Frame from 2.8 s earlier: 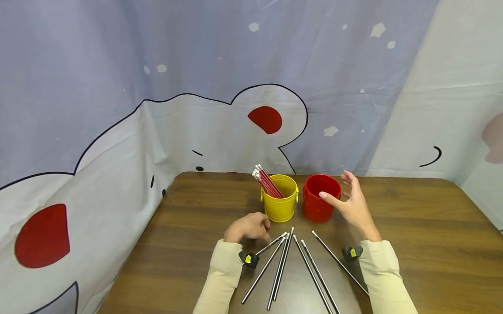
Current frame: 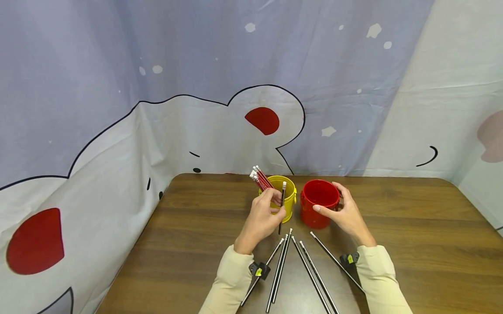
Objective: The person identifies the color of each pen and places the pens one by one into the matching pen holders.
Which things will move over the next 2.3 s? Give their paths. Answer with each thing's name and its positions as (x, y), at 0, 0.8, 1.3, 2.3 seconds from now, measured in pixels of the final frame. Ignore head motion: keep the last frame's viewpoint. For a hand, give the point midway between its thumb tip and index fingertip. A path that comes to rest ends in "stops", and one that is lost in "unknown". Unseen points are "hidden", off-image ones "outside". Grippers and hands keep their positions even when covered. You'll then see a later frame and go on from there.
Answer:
black pencil with white eraser: (282, 208) (283, 208) (290, 199) (318, 164)
left hand: (281, 203) (284, 203) (290, 193) (317, 159)

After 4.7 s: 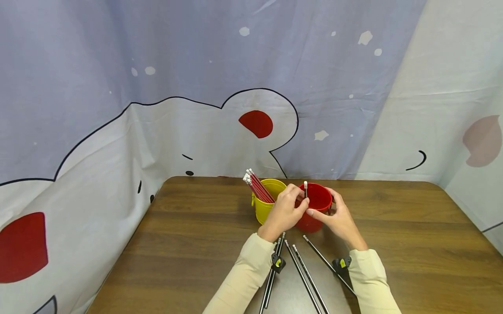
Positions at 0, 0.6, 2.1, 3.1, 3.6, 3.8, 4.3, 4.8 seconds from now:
black pencil with white eraser: hidden hidden (259, 264) (260, 252) (265, 247) (271, 231) (276, 209) (275, 210)
left hand: (306, 198) (296, 209) (265, 250) (271, 230) (273, 219) (275, 211) (274, 197) (274, 197)

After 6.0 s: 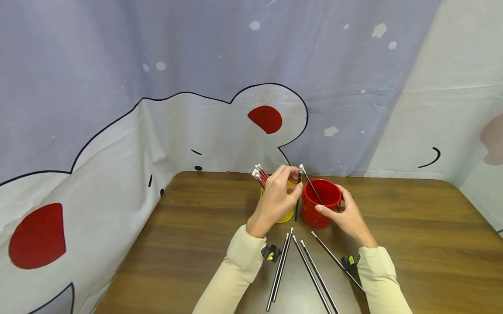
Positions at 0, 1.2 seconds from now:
black pencil with white eraser: (299, 193) (316, 170)
left hand: (299, 179) (318, 156)

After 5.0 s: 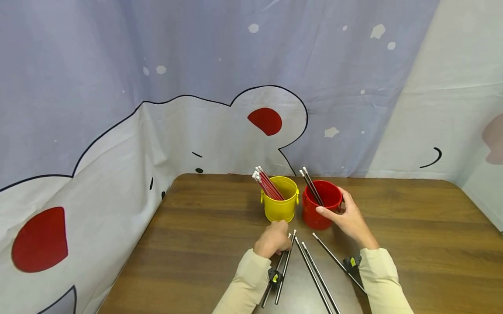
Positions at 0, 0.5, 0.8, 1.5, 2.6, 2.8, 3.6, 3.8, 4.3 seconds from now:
black pencil with white eraser: (277, 269) (278, 262) (281, 254) (287, 229) (290, 213) (290, 213) (301, 192) (304, 184) (313, 173)
left hand: (284, 242) (284, 236) (287, 230) (290, 206) (291, 197) (292, 197) (301, 175) (304, 168) (314, 156)

